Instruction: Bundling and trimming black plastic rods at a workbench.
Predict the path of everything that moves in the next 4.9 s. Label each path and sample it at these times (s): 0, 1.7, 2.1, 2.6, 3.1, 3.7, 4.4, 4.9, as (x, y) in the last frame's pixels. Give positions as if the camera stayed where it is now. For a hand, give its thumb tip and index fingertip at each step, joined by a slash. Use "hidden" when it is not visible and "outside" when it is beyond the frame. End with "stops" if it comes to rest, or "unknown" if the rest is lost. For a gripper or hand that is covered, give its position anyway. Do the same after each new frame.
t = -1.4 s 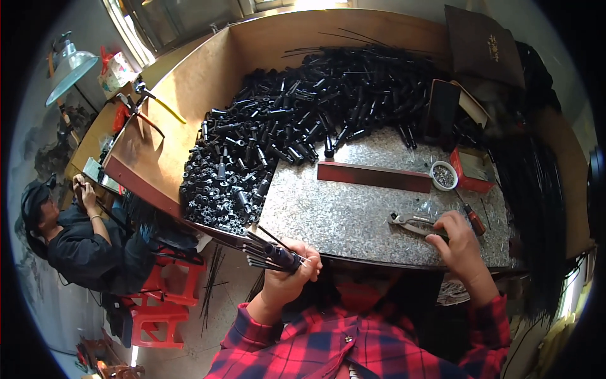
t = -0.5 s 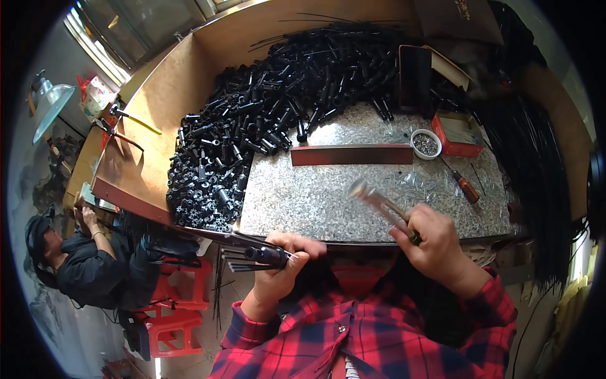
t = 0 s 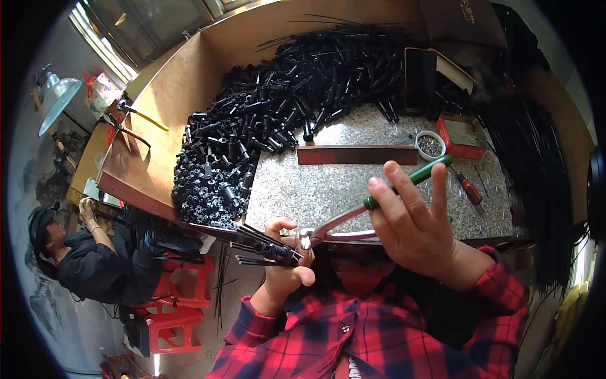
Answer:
green-handled end-cutting pliers: (365, 216) (344, 273) (359, 279) (365, 276) (361, 268) (359, 258) (368, 257) (366, 253)
bundle of black rods with runner: (276, 252) (289, 246) (293, 246) (298, 246) (304, 249) (296, 245) (301, 252) (306, 231)
left hand: (309, 282)/(292, 223) (321, 273)/(310, 247) (323, 281)/(315, 252) (325, 282)/(317, 246) (331, 284)/(324, 235) (328, 272)/(311, 227) (338, 279)/(314, 247) (320, 250)/(315, 227)
right hand: (378, 209)/(383, 208) (356, 306)/(361, 296) (373, 293)/(372, 300) (385, 298)/(383, 298) (380, 299)/(373, 277) (373, 277)/(388, 261) (391, 255)/(406, 242) (381, 273)/(388, 244)

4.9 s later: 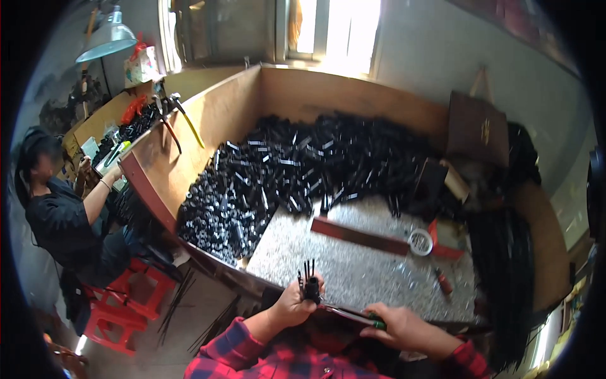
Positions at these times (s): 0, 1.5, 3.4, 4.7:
green-handled end-cutting pliers: (352, 316) (365, 300) (357, 330) (381, 283)
bundle of black rods with runner: (311, 289) (299, 293) (315, 301) (302, 292)
left hand: (323, 306)/(316, 287) (330, 316)/(311, 298) (327, 333)/(336, 309) (329, 314)/(323, 289)
right hand: (363, 333)/(372, 313) (384, 298)/(395, 303) (375, 359)/(372, 347) (393, 289)/(397, 287)

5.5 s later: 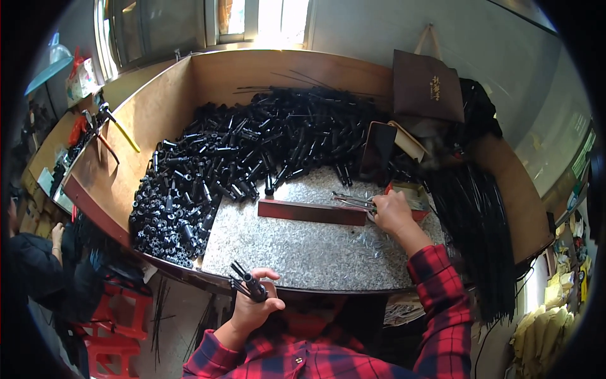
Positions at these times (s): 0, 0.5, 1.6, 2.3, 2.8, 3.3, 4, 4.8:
green-handled end-cutting pliers: (358, 203) (359, 201) (293, 258) (285, 267) (275, 288) (278, 293) (272, 303) (279, 303)
bundle of black rods with runner: (254, 288) (257, 287) (282, 282) (262, 280) (256, 293) (257, 295) (217, 293) (242, 296)
left hand: (288, 304)/(274, 276) (290, 304)/(278, 277) (308, 295)/(299, 263) (290, 298)/(273, 261) (287, 316)/(268, 266) (289, 315)/(270, 268) (241, 318)/(254, 277) (273, 321)/(275, 285)
right hand: (380, 211)/(378, 207) (380, 211)/(378, 206) (297, 267)/(301, 265) (278, 286)/(278, 283) (275, 298)/(273, 294) (272, 304)/(272, 294) (314, 314)/(295, 285) (328, 304)/(299, 280)

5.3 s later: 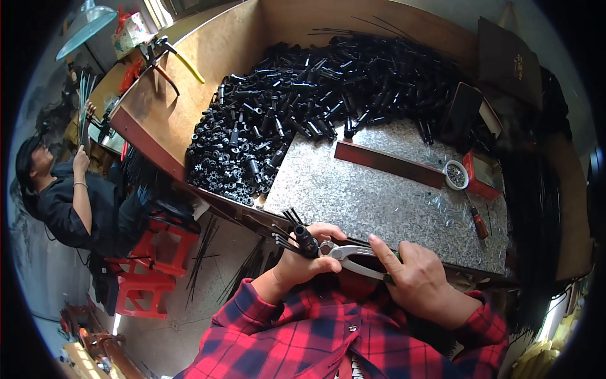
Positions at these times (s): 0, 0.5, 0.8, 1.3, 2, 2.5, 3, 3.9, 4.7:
green-handled end-cutting pliers: (360, 260) (375, 267) (378, 267) (477, 241) stops
bundle of black rods with runner: (304, 242) (308, 251) (312, 245) (258, 218) (447, 285) (447, 249) (390, 261) (395, 249) (403, 245)
left hand: (342, 274)/(341, 235) (346, 269)/(343, 256) (344, 261)/(346, 248) (203, 202)/(258, 190) (378, 314)/(385, 312) (418, 257)/(421, 188) (420, 231)/(425, 205) (423, 204)/(424, 196) (238, 169)/(240, 163)
right hand: (390, 274)/(374, 239) (397, 282)/(380, 251) (388, 287)/(376, 249) (399, 267)/(409, 246) (462, 297)/(455, 287) (393, 263)/(400, 259) (358, 285)/(366, 281) (411, 218)/(410, 216) (432, 194)/(424, 187)

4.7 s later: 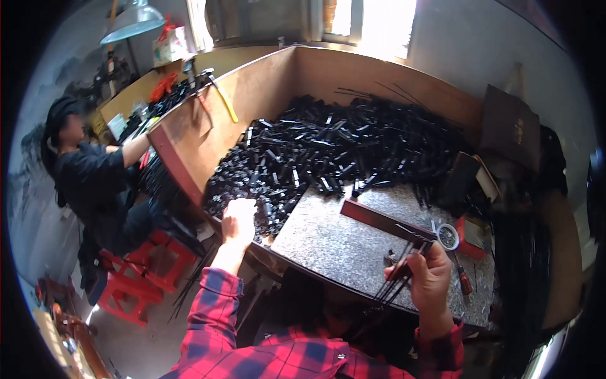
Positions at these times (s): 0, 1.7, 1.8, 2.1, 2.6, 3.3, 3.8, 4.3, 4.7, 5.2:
bundle of black rods with runner: (386, 292) (374, 289) (374, 288) (379, 286) (379, 284) (377, 282) (370, 288) (370, 308) (363, 309) (362, 283)
black plastic notched cap: hidden (372, 227) (372, 226) (375, 235) (382, 239) (382, 244) (370, 247) (371, 277) (360, 289) (351, 234)
left hand: (250, 208)/(252, 203) (363, 234)/(372, 218) (362, 233)/(372, 217) (364, 239)/(375, 223) (372, 254)/(380, 235) (370, 250)/(378, 237) (362, 258)/(377, 233) (368, 279)/(386, 268) (354, 298)/(375, 286) (360, 247)/(358, 222)
right hand: (415, 251)/(410, 245) (377, 260)/(377, 258) (377, 260)/(378, 259) (379, 257)/(378, 255) (375, 262)/(375, 263) (374, 260)/(363, 263) (370, 265)/(356, 269) (366, 285)/(356, 289) (354, 298)/(351, 296) (351, 261)/(364, 261)

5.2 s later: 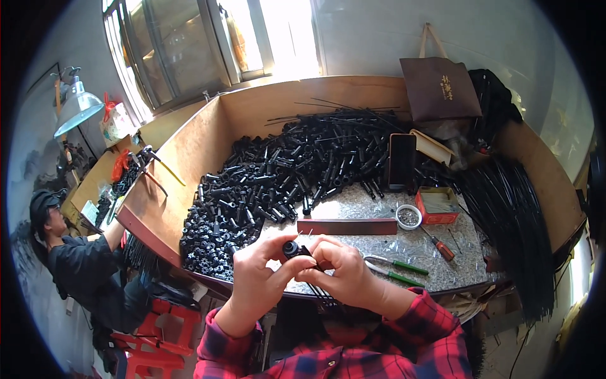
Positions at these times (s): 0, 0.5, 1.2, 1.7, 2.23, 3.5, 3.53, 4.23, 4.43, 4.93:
green-handled end-cutting pliers: (392, 270) (392, 270) (392, 270) (392, 270) (385, 265) (347, 287) (347, 289) (345, 320) (343, 310) (343, 308)
bundle of black rods with runner: (317, 288) (305, 291) (286, 287) (289, 285) (290, 290) (301, 304) (301, 304) (304, 307) (300, 303) (297, 298)
black plastic notched cap: (292, 250) (288, 277) (280, 278) (287, 278) (288, 283) (298, 300) (298, 300) (301, 303) (298, 299) (294, 293)
left hand: (303, 259)/(293, 238) (299, 284)/(295, 262) (296, 273)/(283, 270) (300, 276)/(288, 270) (305, 277)/(297, 281) (332, 305)/(310, 285) (332, 305)/(311, 287) (324, 326)/(318, 307) (317, 324)/(320, 297) (318, 316)/(315, 292)
right hand: (300, 273)/(314, 269) (299, 291)/(307, 287) (303, 299)/(314, 294) (372, 288)/(380, 285) (398, 281)/(406, 272) (369, 279)/(377, 274) (369, 281)/(379, 277) (364, 343)/(361, 321) (371, 320)/(370, 313) (369, 319)/(369, 308)

